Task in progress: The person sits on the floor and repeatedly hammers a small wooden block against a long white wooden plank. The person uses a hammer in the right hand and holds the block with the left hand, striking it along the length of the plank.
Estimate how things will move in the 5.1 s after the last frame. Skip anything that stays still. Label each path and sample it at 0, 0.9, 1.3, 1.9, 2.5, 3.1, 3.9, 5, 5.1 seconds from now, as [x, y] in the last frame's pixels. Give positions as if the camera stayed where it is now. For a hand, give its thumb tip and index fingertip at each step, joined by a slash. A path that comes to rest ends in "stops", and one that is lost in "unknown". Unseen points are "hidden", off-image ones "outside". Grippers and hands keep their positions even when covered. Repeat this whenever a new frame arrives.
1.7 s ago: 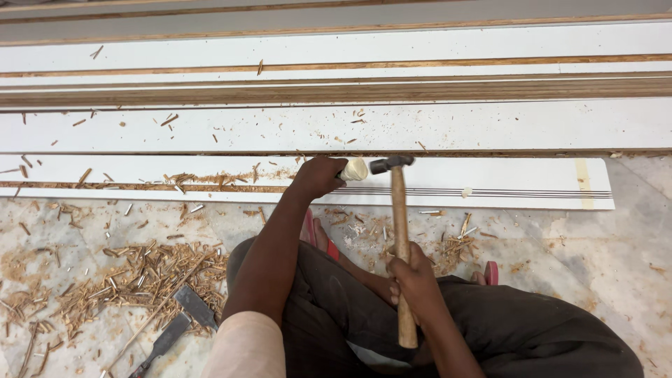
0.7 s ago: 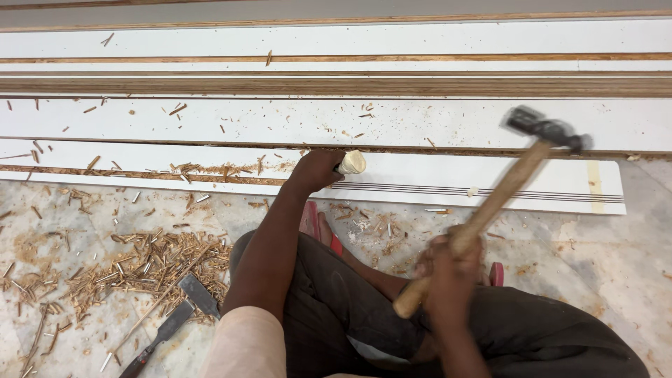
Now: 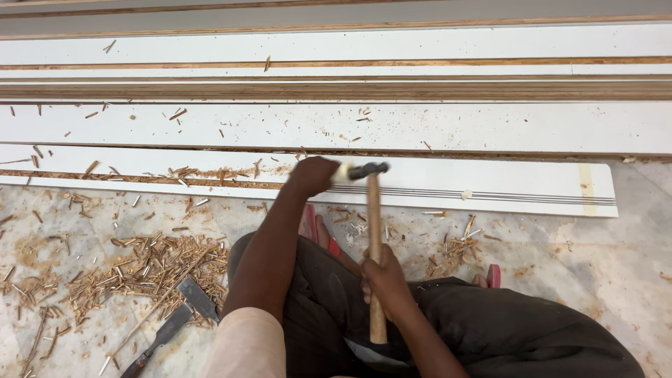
ball-peen hammer with wooden handle: [375, 228] [427, 219] [427, 220] [400, 229] [408, 228] [424, 218] [398, 221] [498, 203] [482, 205]
chisel with cream-white capped handle: [336, 174] [346, 164] [346, 161] [358, 177] [308, 157] [335, 166] [340, 179] [330, 171] [331, 172]
left hand: [328, 187]/[331, 177] [350, 179]/[350, 164] [352, 176]/[350, 164] [357, 189]/[356, 179] [311, 169]/[312, 157] [334, 180]/[336, 164] [327, 190]/[328, 180] [327, 186]/[330, 170] [327, 186]/[331, 171]
right hand: [369, 261]/[373, 254] [410, 252]/[413, 244] [410, 253]/[413, 245] [387, 263]/[390, 257] [392, 261]/[395, 253] [405, 252]/[408, 244] [378, 259]/[383, 255] [422, 254]/[434, 245] [403, 253]/[413, 245]

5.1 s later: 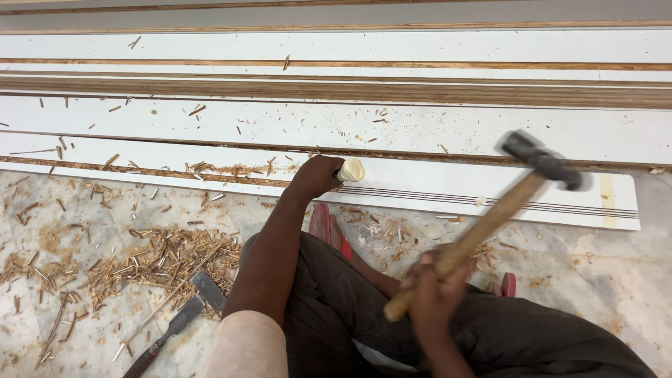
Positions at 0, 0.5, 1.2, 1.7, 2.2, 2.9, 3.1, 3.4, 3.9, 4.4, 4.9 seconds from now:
ball-peen hammer with wooden handle: [502, 211] [457, 209] [427, 229] [508, 205] [378, 232] [372, 240] [415, 225] [436, 248] [447, 249] [464, 254] [467, 252]
chisel with cream-white capped handle: [344, 172] [345, 173] [337, 167] [336, 169] [334, 174] [320, 164] [323, 159] [332, 173] [338, 178] [349, 188] [403, 169]
left hand: [340, 187]/[344, 172] [339, 186]/[341, 173] [337, 181]/[339, 165] [334, 184]/[337, 167] [335, 187]/[338, 173] [315, 176]/[318, 166] [319, 170]/[324, 153] [331, 175]/[337, 168] [334, 192]/[338, 180] [351, 206]/[351, 193] [404, 181]/[402, 166]
right hand: [417, 258]/[427, 250] [399, 256]/[404, 246] [408, 259]/[410, 251] [449, 254]/[457, 244] [378, 266]/[381, 257] [367, 270]/[369, 266] [397, 256]/[400, 252] [420, 254]/[422, 260] [429, 256]/[431, 258] [448, 255]/[447, 257] [447, 263]/[448, 259]

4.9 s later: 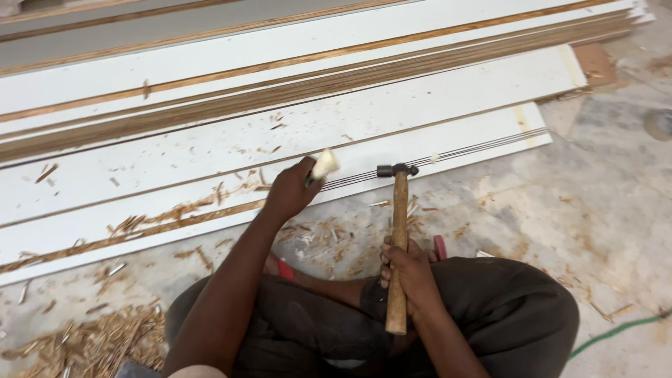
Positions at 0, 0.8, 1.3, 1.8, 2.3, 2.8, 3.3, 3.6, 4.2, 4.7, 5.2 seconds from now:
ball-peen hammer with wooden handle: [400, 231] [386, 239] [386, 238] [385, 238] [386, 239] [387, 247] [399, 205] [508, 129] [566, 135] [504, 167] [461, 189]
chisel with cream-white capped handle: [318, 171] [328, 157] [341, 134] [336, 151] [337, 153] [341, 151] [343, 154] [342, 152] [346, 154] stops
left hand: [323, 183]/[316, 168] [341, 164]/[332, 148] [351, 142]/[344, 133] [345, 161]/[335, 149] [345, 163]/[336, 149] [347, 164]/[339, 150] [346, 167]/[338, 151] [346, 166]/[339, 152] [348, 168]/[346, 151] [350, 169]/[347, 153] [350, 172]/[346, 158]
right hand: [387, 248]/[386, 243] [372, 254]/[375, 245] [373, 257]/[376, 248] [371, 255]/[375, 247] [372, 256]/[376, 248] [377, 255]/[376, 253] [388, 249]/[400, 224] [473, 228]/[492, 196] [482, 220]/[499, 196] [438, 227]/[441, 218] [419, 234]/[424, 226]

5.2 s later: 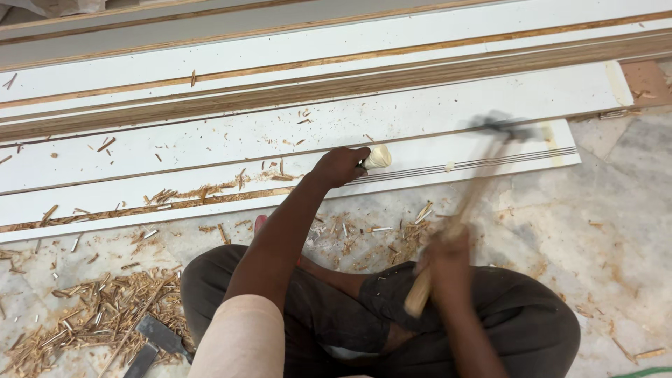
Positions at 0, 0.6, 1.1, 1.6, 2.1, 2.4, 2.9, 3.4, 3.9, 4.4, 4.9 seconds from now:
ball-peen hammer with wooden handle: [469, 200] [405, 222] [384, 236] [403, 227] [405, 227] [404, 227] [404, 228] [402, 228] [413, 196] [422, 177] [465, 175]
chisel with cream-white capped handle: [369, 160] [357, 168] [327, 179] [307, 155] [322, 161] [321, 161] [322, 163] [323, 164] [329, 165] [327, 165] [338, 161]
left hand: [366, 175]/[364, 161] [353, 179]/[354, 167] [322, 185]/[324, 175] [319, 163]/[313, 146] [330, 169]/[327, 153] [331, 170]/[328, 154] [332, 171]/[328, 154] [331, 174]/[327, 153] [336, 175]/[332, 153] [335, 175]/[332, 154] [341, 174]/[343, 155]
right hand: [423, 238]/[430, 231] [394, 246]/[398, 237] [378, 255]/[379, 250] [390, 243]/[395, 242] [390, 244]/[399, 245] [391, 245]/[397, 245] [391, 246]/[394, 243] [391, 248]/[395, 245] [398, 244]/[404, 230] [416, 241]/[426, 216] [437, 232]/[444, 215]

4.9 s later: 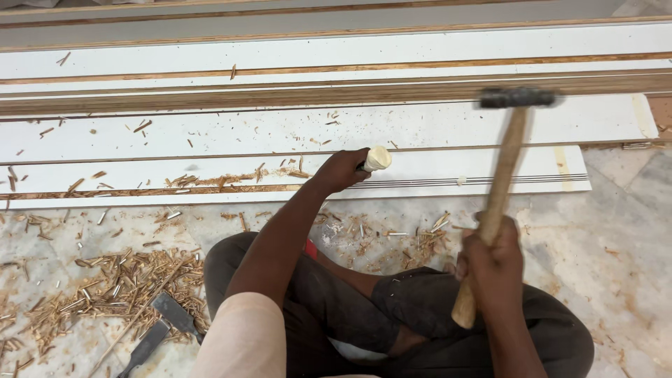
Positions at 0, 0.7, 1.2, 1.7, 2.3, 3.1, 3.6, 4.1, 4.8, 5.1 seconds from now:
ball-peen hammer with wooden handle: [501, 187] [422, 230] [400, 249] [418, 236] stops
chisel with cream-white capped handle: [369, 163] [373, 172] [344, 185] [340, 151] [365, 160] [365, 159] [367, 158] stops
left hand: [370, 175]/[373, 157] [369, 181]/[372, 170] [337, 185]/[341, 179] [352, 162]/[350, 145] [371, 171]/[366, 150] [371, 170]/[365, 144] stops
right hand: [467, 240]/[474, 224] [416, 254]/[420, 241] [393, 263]/[394, 259] [407, 251]/[409, 250] stops

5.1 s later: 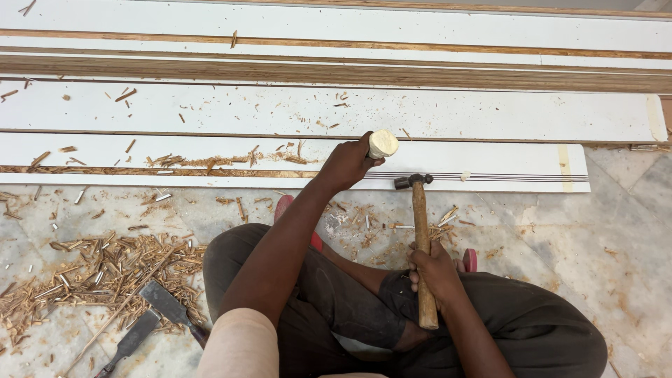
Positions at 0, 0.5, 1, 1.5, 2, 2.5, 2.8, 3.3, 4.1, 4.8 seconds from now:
ball-peen hammer with wooden handle: [422, 235] [422, 233] [422, 233] [445, 197] [635, 237] [629, 174] [492, 210] [522, 210] [417, 231] [416, 237]
chisel with cream-white capped handle: [377, 150] [382, 130] [383, 141] [381, 147] [384, 148] [387, 154] [390, 164] [382, 159] [365, 163] [320, 144]
left hand: [383, 161]/[374, 134] [386, 144]/[373, 131] [386, 154]/[383, 138] [385, 158]/[381, 148] [386, 161]/[379, 153] [387, 168]/[384, 158] [385, 176]/[382, 165] [376, 171]/[374, 161] [358, 173]/[358, 163] [324, 159]/[321, 145]
right hand: [409, 253]/[412, 247] [410, 251]/[412, 246] [412, 252]/[412, 246] [426, 246]/[435, 228] [544, 252]/[574, 233] [505, 243]/[524, 223] [475, 253]/[480, 236] [475, 249]/[483, 236] [403, 257]/[403, 244] [400, 253]/[400, 249]

